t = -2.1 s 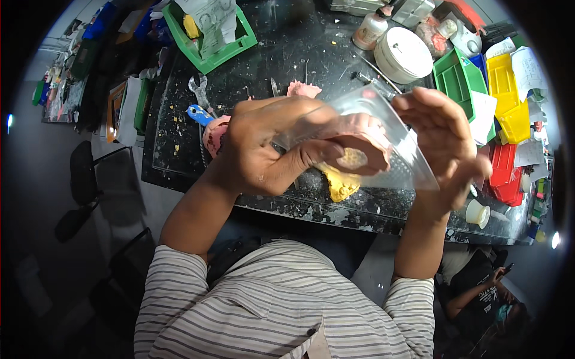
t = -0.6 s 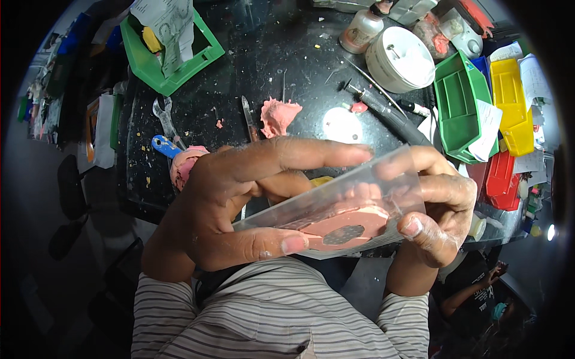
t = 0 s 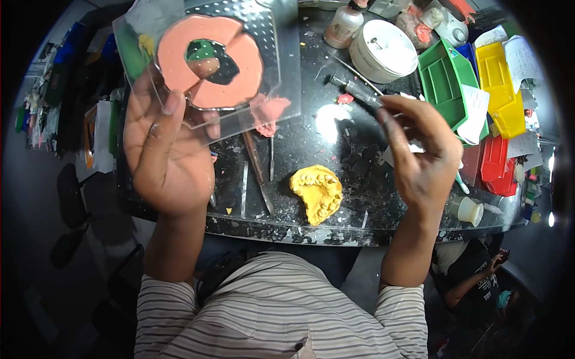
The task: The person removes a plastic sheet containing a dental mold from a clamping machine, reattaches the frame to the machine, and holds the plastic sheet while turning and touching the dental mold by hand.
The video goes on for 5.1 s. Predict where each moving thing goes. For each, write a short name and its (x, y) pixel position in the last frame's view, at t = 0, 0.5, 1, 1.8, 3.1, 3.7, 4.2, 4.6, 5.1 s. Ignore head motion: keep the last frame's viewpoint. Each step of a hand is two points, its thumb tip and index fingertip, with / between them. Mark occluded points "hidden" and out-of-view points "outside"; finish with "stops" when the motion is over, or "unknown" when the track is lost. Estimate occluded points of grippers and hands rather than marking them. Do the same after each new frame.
clear plastic sheet with pink dental mold: (211, 63) (182, 60) (191, 57) (310, 45) (351, 118) (347, 113) (343, 113) (342, 110) (338, 122)
metal wax carving knife: hidden (437, 160) (437, 160) (436, 169) (437, 218) (440, 184) (436, 182) (432, 178) (442, 186)
left hand: (171, 102)/(174, 54) (164, 107)/(136, 67) (176, 107)/(141, 66) (252, 75)/(276, 0) (291, 153)/(326, 73) (294, 136)/(322, 67) (299, 131)/(319, 67) (300, 129)/(324, 71) (298, 132)/(331, 79)
right hand: (388, 116)/(390, 101) (310, 220)/(299, 205) (471, 176)/(477, 166) (440, 174)/(442, 173) (391, 227)/(434, 226) (398, 178)/(446, 172) (398, 172)/(443, 161) (397, 171)/(438, 160) (418, 185)/(440, 171)

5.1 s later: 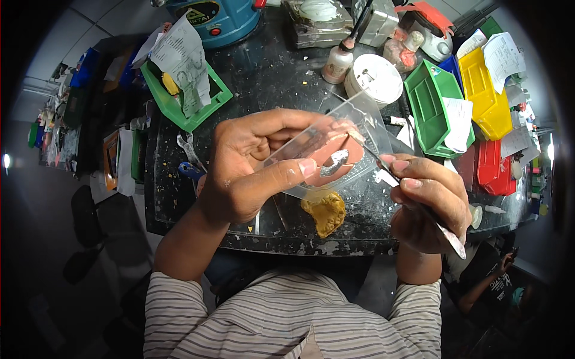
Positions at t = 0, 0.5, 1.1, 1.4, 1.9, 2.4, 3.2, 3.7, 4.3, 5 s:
clear plastic sheet with pink dental mold: (334, 153) (328, 149) (334, 172) (335, 173) (337, 179) (339, 181) (327, 167) (338, 185) (340, 187) (342, 190)
metal wax carving knife: (410, 190) (403, 209) (403, 245) (402, 247) (402, 250) (401, 251) (400, 247) (441, 176) (429, 159) (430, 160)
left hand: (306, 163)/(328, 121) (298, 176)/(327, 123) (295, 200)/(330, 171) (298, 203)/(330, 172) (300, 211)/(328, 180) (301, 209)/(330, 185) (294, 211)/(325, 158) (283, 212)/(321, 167) (293, 213)/(331, 173) (285, 217)/(324, 170)
right hand: (397, 193)/(411, 180) (384, 210)/(398, 199) (373, 236)/(375, 237) (375, 234)/(375, 238) (381, 233)/(372, 240) (386, 235)/(372, 244) (372, 233)/(378, 230) (429, 181)/(440, 159) (398, 191)/(411, 165) (391, 186)/(410, 169)

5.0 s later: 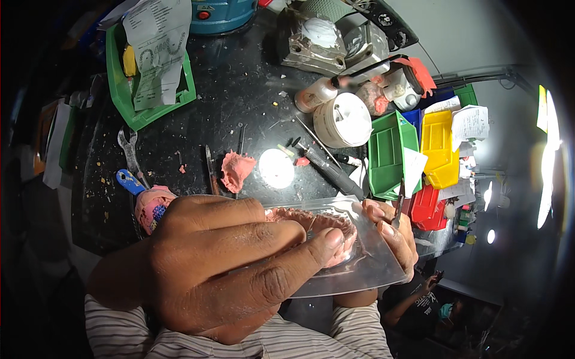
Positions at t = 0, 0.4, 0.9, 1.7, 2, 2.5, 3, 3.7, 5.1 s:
clear plastic sheet with pink dental mold: (319, 241) (317, 245) (320, 253) (312, 242) (313, 242) (314, 245) (320, 252) (325, 247) (324, 229)
metal wax carving knife: (397, 215) (399, 224) (394, 241) (383, 214) (386, 211) (387, 219) (396, 242) (399, 255) (401, 234)
left hand: (263, 268)/(330, 235) (271, 267)/(329, 256) (269, 269)/(324, 265) (268, 264)/(323, 251) (271, 255)/(321, 248) (268, 269)/(324, 256) (280, 269)/(330, 265) (279, 254)/(335, 254) (290, 250)/(308, 178)
right hand: (354, 232)/(378, 222) (358, 230)/(382, 222) (364, 240)/(381, 226) (353, 217)/(373, 204) (351, 218)/(374, 203) (353, 224)/(378, 207) (365, 234)/(385, 228) (365, 244)/(381, 246) (379, 221)/(398, 210)

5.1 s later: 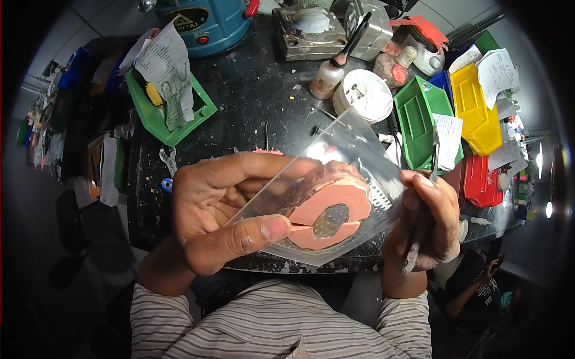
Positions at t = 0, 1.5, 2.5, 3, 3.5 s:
clear plastic sheet with pink dental mold: (325, 205) (326, 212) (322, 210) (312, 217) (311, 215)
metal wax carving knife: (424, 206) (428, 225) (419, 204) (428, 220) (422, 221)
left hand: (280, 223)/(300, 157) (265, 245)/(303, 170) (235, 250)/(300, 160) (209, 233)/(287, 161) (201, 240)/(277, 162)
right hand: (399, 194)/(415, 179) (402, 206)/(423, 204) (399, 204)/(414, 182) (397, 226)/(416, 215) (385, 223)/(409, 215)

